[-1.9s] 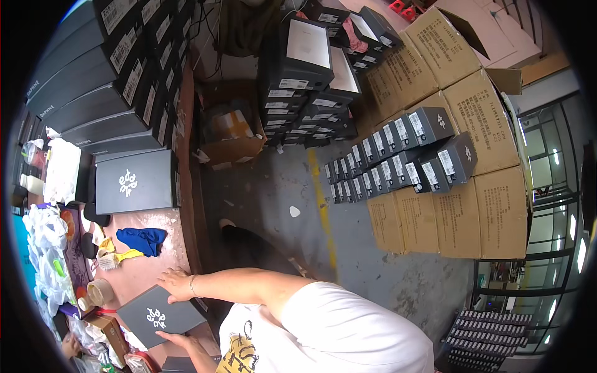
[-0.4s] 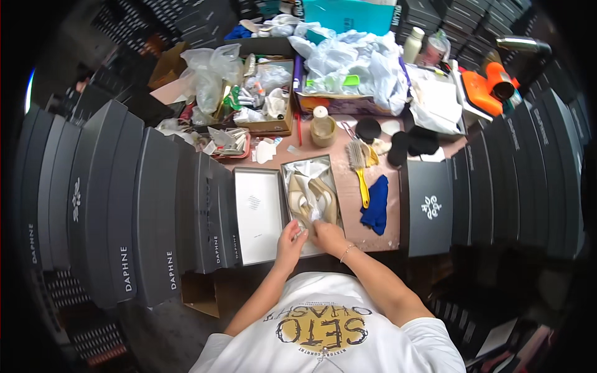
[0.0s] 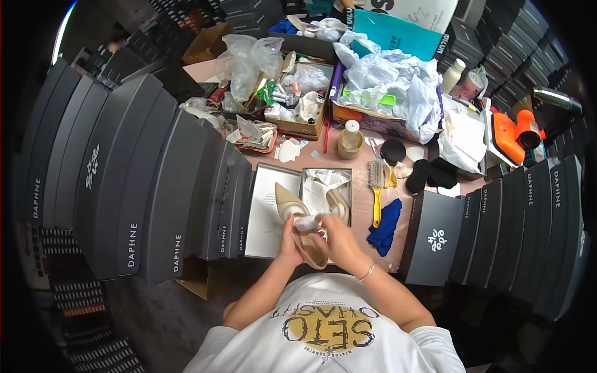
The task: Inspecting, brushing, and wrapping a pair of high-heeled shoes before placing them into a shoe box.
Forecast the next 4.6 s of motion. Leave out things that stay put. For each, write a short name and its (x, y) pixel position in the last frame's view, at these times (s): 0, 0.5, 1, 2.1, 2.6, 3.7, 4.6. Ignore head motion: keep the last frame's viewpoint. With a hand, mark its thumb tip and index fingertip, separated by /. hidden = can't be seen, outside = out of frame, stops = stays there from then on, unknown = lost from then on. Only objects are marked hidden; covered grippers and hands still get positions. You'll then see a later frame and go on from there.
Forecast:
beige high-heeled shoe: (300, 227) (307, 231) (311, 236) (315, 243) (329, 247) (287, 228) (277, 213)
yellow-handled brush: (376, 191) (376, 191) (376, 191) (376, 199) (418, 183) (364, 231) (374, 236)
left hand: (288, 212)/(313, 213) (306, 226)/(320, 225) (310, 235)/(324, 235) (317, 231)/(314, 209) (333, 239)/(331, 210) (296, 205)/(315, 197) (337, 205)/(344, 199)
right hand: (312, 234)/(317, 222) (307, 240)/(311, 222) (312, 225)/(318, 199) (371, 206)/(377, 199) (403, 216)/(394, 195) (366, 231)/(366, 219) (368, 241)/(372, 231)

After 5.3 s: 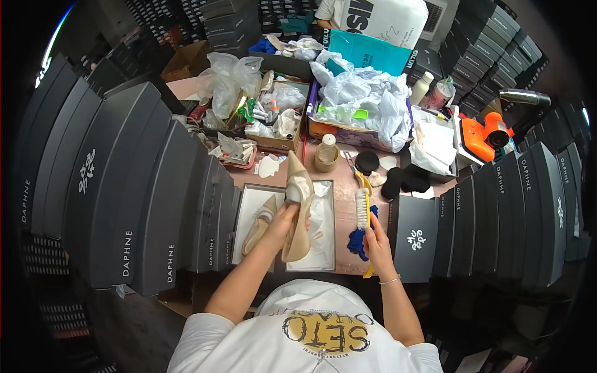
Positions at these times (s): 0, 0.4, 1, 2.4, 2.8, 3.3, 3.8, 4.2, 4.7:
beige high-heeled shoe: (259, 225) (259, 225) (259, 225) (259, 225) (259, 225) (261, 224) (294, 245) stops
beige high-heeled shoe: (298, 207) (296, 244) (298, 232) (301, 218) (331, 230) (336, 232) (328, 243) stops
yellow-handled brush: (365, 226) (383, 181) (356, 210) stops
left hand: (297, 203)/(305, 204) (296, 237)/(294, 220) (297, 237)/(295, 223) (292, 227)/(289, 206) (321, 254)/(319, 231) (264, 241)/(262, 221) (289, 252)/(312, 249) (289, 246)/(315, 247) (285, 238)/(314, 243)
right hand: (367, 229)/(368, 215) (375, 213)/(371, 195) (350, 220)/(359, 201) (318, 250)/(321, 225) (317, 253)/(322, 235) (342, 257)/(327, 237) (347, 250)/(315, 246) (348, 247)/(313, 247) (350, 245)/(314, 243)

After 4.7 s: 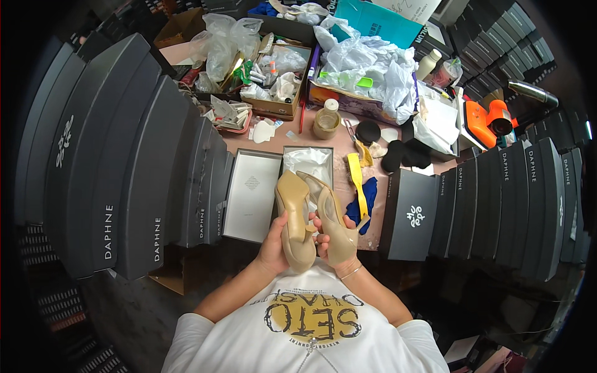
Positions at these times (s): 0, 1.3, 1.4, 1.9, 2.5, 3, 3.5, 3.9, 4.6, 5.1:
beige high-heeled shoe: (296, 220) (282, 203) (272, 206) (302, 209) (312, 201) (299, 202) (313, 185) (313, 194) (300, 196) (289, 198)
beige high-heeled shoe: (332, 218) (319, 203) (313, 191) (317, 176) stops
small stained cream rag: (377, 149) (377, 149) (377, 149) (377, 149) (367, 156) (372, 155) (341, 175) (346, 165) (330, 107) (370, 108)
small plastic bottle with white cap: (327, 118) (327, 118) (327, 118) (327, 118) (327, 118) (327, 118) (327, 118) (327, 118) (325, 119) (340, 116)
curved yellow rubber piece: (364, 154) (364, 154) (364, 154) (362, 146) (351, 149) (341, 152) stops
left hand: (284, 208)/(314, 214) (276, 221)/(290, 210) (263, 207)/(281, 209) (300, 201)/(316, 203) (304, 186)/(323, 190) (296, 187)/(312, 191) (305, 162)/(325, 164) (302, 167)/(323, 171) (292, 175)/(313, 180) (280, 174)/(301, 176)
right hand: (351, 217)/(313, 214) (316, 236)/(309, 221) (313, 217)/(328, 191) (363, 156)/(366, 150) (374, 154)/(369, 150) (377, 155)/(380, 151) (334, 185)/(339, 166) (338, 173)/(342, 156) (337, 120)/(329, 99) (364, 114)/(373, 96)

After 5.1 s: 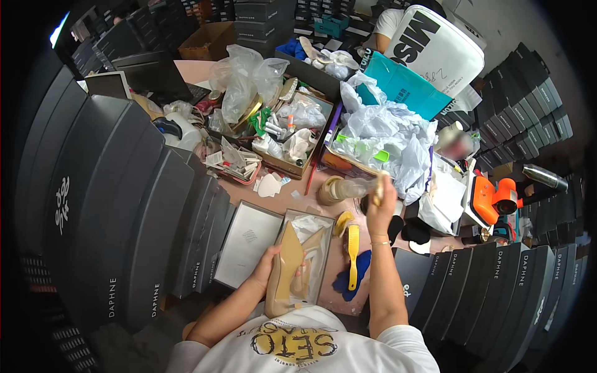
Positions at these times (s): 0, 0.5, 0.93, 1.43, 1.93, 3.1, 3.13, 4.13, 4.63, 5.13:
beige high-heeled shoe: (284, 269) (278, 272) (282, 285) (276, 277) (276, 269) (266, 269) (267, 272) (274, 274) (271, 267) (272, 267)
small stained cream rag: (381, 187) (359, 185) (294, 263) (294, 261) (299, 231) (273, 249) (287, 235) (286, 243) (256, 282) (263, 288)
small plastic bottle with white cap: (349, 188) (340, 190) (335, 188) stops
left hand: (278, 244)/(299, 246) (274, 241)/(300, 250) (277, 253)/(301, 262) (274, 249)/(296, 256) (272, 236)/(294, 244) (264, 237)/(286, 247) (264, 237)/(287, 247) (272, 240)/(297, 248) (274, 231)/(295, 242) (269, 232)/(291, 238)
right hand: (373, 192)/(386, 176) (356, 193)/(362, 175) (291, 288)/(294, 267) (286, 280)/(288, 277) (289, 257)/(293, 252) (278, 260)/(278, 256) (280, 259)/(282, 254) (279, 260)/(278, 259) (270, 297)/(261, 288) (279, 285)/(277, 276)

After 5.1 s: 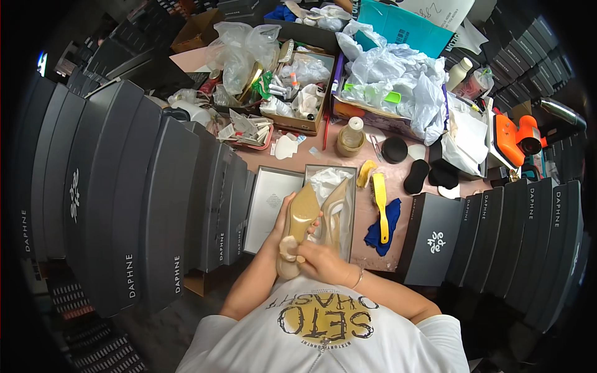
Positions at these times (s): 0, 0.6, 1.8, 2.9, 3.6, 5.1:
beige high-heeled shoe: (298, 228) (303, 236) (286, 194) stops
beige high-heeled shoe: (334, 217) (334, 217) (334, 217) (329, 246) (332, 240) (316, 236)
small stained cream rag: (289, 248) (322, 200) (330, 223) (331, 230) (325, 246) (310, 259)
left hand: (291, 191)/(314, 195) (301, 201)/(325, 208) (297, 193)/(309, 195) (315, 208)/(339, 218) (312, 208)/(336, 211) (297, 198)/(321, 200)
right hand: (306, 244)/(303, 233) (315, 222)/(320, 218) (333, 221)/(329, 223) (326, 237)/(331, 233) (328, 244)/(331, 240) (311, 261)/(314, 256)

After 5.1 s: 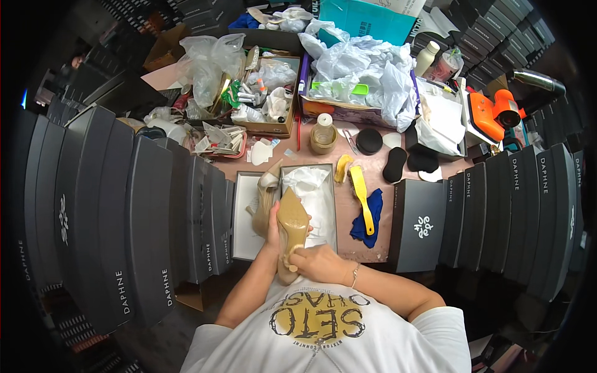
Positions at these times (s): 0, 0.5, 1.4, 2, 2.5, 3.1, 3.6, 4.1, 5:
beige high-heeled shoe: (292, 233) (297, 239) (301, 239) (299, 222) (301, 215) (302, 220) (302, 223) (303, 223) (312, 213)
small stained cream rag: (294, 257) (300, 219) (312, 212) (348, 202) (363, 170) (350, 181) stops
left hand: (275, 200)/(300, 200) (284, 201)/(311, 202) (291, 205)/(319, 210) (280, 193)/(305, 188) (272, 195)/(297, 181) (277, 208)/(295, 187) (283, 218)/(297, 192) (282, 218)/(297, 192) (279, 191)/(288, 180)
right hand: (296, 260)/(299, 255) (305, 247)/(302, 243) (313, 224)/(319, 218) (342, 206)/(345, 207) (360, 178)/(364, 175) (328, 226)/(327, 206) (322, 230)/(319, 220) (322, 230)/(319, 219) (317, 248)/(310, 236)

